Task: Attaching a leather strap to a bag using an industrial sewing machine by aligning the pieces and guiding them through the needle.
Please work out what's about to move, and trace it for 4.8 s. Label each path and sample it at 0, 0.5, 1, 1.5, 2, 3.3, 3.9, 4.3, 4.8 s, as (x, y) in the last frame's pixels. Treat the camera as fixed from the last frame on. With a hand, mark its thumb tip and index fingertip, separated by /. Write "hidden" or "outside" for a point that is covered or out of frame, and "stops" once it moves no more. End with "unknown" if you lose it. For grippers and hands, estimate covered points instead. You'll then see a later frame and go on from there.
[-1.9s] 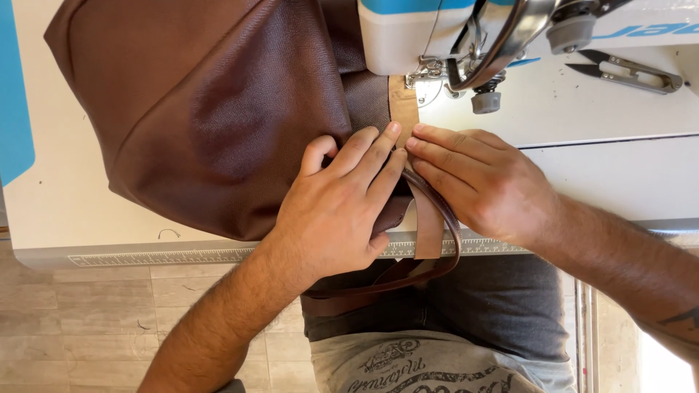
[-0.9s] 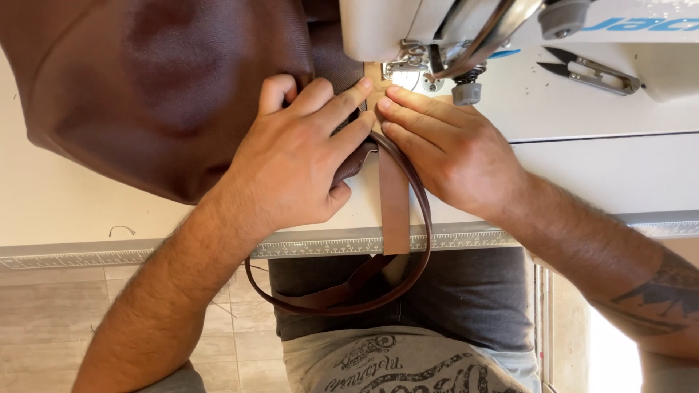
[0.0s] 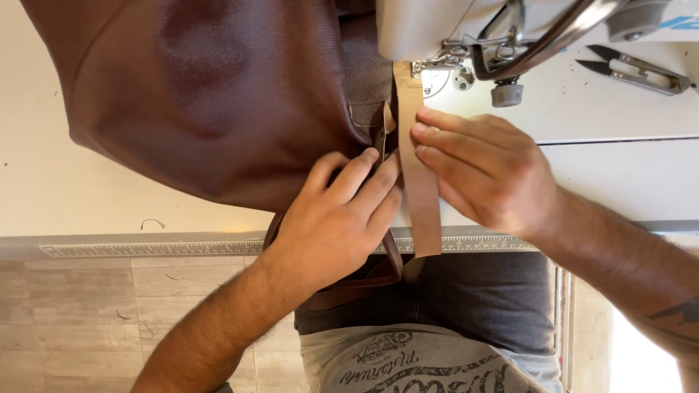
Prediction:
brown leather bag: (213, 98) (222, 87) (223, 96) (214, 92) (224, 90) (224, 88) (218, 47) (215, 23) (189, 98)
tan leather strip: (417, 162) (412, 163) (412, 165) (411, 165) (428, 161) (443, 178) (412, 174) (423, 187) (404, 187)
left hand: (385, 198)/(391, 186) (382, 194)/(386, 187) (376, 199)/(383, 184) (369, 194)/(376, 177) (370, 190)/(352, 187) (293, 200)/(308, 191) (378, 219)/(312, 170) (420, 165)/(338, 104) (345, 269)/(337, 234)
right hand: (426, 159)/(419, 154) (419, 157)/(416, 153) (416, 157)/(417, 152) (416, 138)/(414, 136) (422, 148)/(422, 134) (427, 193)/(410, 202) (380, 181)/(363, 186) (393, 179)/(377, 197) (379, 227)/(367, 233)

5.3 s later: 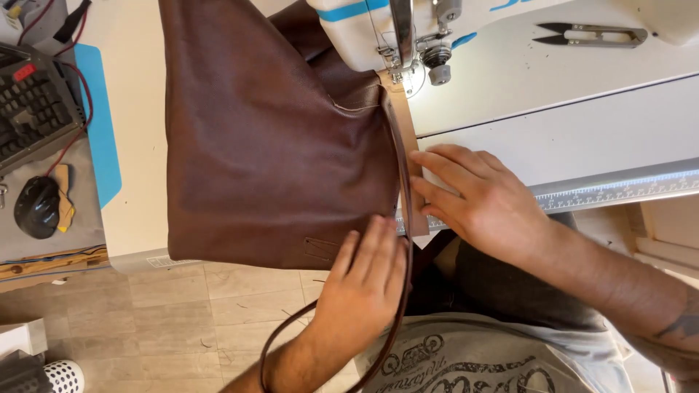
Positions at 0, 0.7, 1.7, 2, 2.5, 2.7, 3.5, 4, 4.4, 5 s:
brown leather bag: (273, 147) (251, 141) (253, 122) (249, 115) (247, 111) (244, 109) (245, 108) (245, 124) stops
tan leather strip: (407, 153) (401, 156) (393, 147) (389, 145) (390, 142) (391, 144) (397, 141) (396, 144) (394, 142) (373, 148)
left hand: (405, 278)/(401, 243) (361, 163)/(356, 137) (348, 93)/(369, 101) (347, 93)/(359, 102) (372, 101)/(362, 91) (368, 110)/(365, 127) (358, 87)/(353, 103) (361, 90)/(357, 99) (363, 86)/(351, 103) (353, 85)/(355, 97)
right hand: (425, 206)/(419, 181) (409, 226)/(396, 196) (412, 148)/(402, 133) (401, 116)/(386, 119) (405, 121)/(402, 112) (395, 125)/(399, 113) (398, 118)/(392, 117) (396, 119)/(392, 119) (391, 117)/(389, 115) (378, 136)/(379, 135)

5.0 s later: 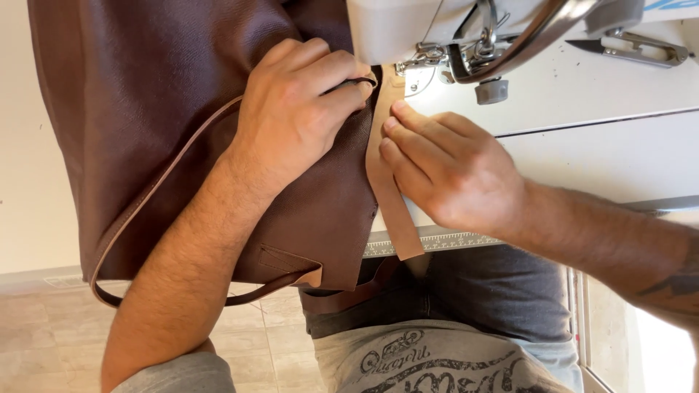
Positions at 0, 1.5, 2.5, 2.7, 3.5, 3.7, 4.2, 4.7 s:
brown leather bag: (191, 122) (194, 138) (197, 137) (199, 142) (200, 141) (200, 142) (198, 142) (191, 142)
tan leather strip: (379, 166) (392, 165) stops
left hand: (358, 76)/(359, 94) (369, 71)/(361, 87) (354, 69)/(361, 82) (358, 71)/(363, 82) (352, 70)/(353, 84) (355, 71)/(352, 81) (377, 99)/(370, 109) (364, 117)/(380, 122)
right hand: (389, 154)/(389, 150) (404, 135)/(397, 135) (402, 166)/(399, 157) (398, 168)/(395, 157) (400, 148)/(399, 141) (400, 149)/(399, 141) (404, 155)/(400, 154) (415, 200)/(418, 191)

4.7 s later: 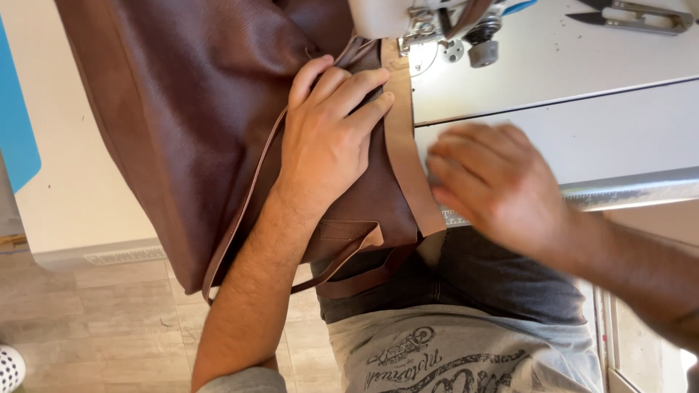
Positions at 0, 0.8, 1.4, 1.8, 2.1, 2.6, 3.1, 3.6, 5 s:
brown leather bag: (218, 120) (235, 115) (251, 123) (247, 121) (245, 127) (243, 136) (244, 127) (228, 127) (226, 133)
tan leather strip: (401, 142) (407, 147) (401, 155) (393, 155) (408, 180) (410, 183) (412, 172) (406, 139) (403, 134)
left hand: (373, 95)/(388, 100) (377, 111)/(399, 100) (360, 228)/(339, 234) (355, 253)/(331, 230) (386, 250)/(352, 245) (375, 194)/(416, 122) (386, 154)/(413, 120) (377, 156)/(404, 116) (379, 142)/(398, 100)
right hand: (424, 176)/(426, 165) (420, 252)/(421, 225) (415, 227)/(396, 226) (380, 228)/(360, 247) (371, 265)/(357, 263) (385, 293)/(367, 290) (408, 277)/(400, 286) (444, 117)/(430, 102) (441, 116)/(422, 86)

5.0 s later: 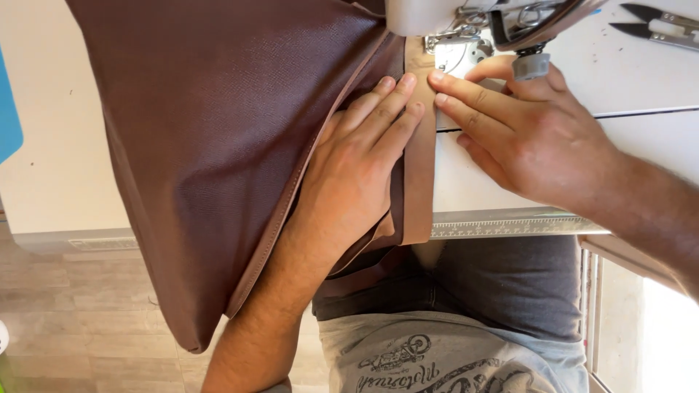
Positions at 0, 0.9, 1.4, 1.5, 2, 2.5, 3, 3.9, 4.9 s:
brown leather bag: (229, 131) (242, 108) (231, 113) (231, 113) (236, 108) (231, 111) stops
left hand: (394, 151)/(418, 108) (393, 132)/(428, 107) (396, 129)/(421, 120) (397, 129)/(419, 119) (387, 129)/(423, 102) (396, 127)/(421, 117) (394, 134)/(417, 118) (402, 112)/(416, 103) (400, 106)/(419, 94)
right hand: (462, 127)/(445, 94) (461, 141)/(454, 131) (465, 138)/(465, 135) (464, 140)/(463, 137) (459, 160)/(435, 154) (454, 136)/(458, 130) (452, 136)/(447, 117) (450, 127)/(444, 100) (447, 137)/(439, 112)

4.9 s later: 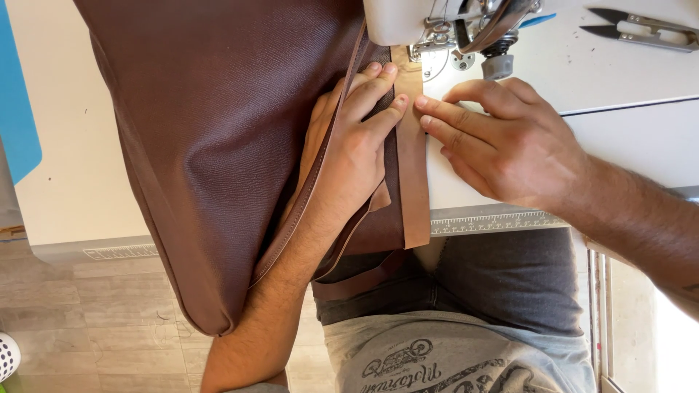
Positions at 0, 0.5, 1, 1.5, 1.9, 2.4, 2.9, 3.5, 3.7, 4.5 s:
left hand: (391, 111)/(407, 99) (387, 106)/(406, 95) (382, 101)/(404, 89) (386, 94)/(405, 80) (392, 85)/(405, 71) (393, 76)/(404, 75) (385, 81)/(403, 71) (413, 98)/(401, 82) stops
right hand: (434, 137)/(426, 114) (435, 134)/(423, 113) (437, 129)/(426, 105) (438, 134)/(426, 101) (438, 133)/(426, 98) (440, 132)/(429, 100) (432, 132)/(430, 121) (436, 135)/(426, 107) (435, 132)/(424, 107) (436, 132)/(424, 100)

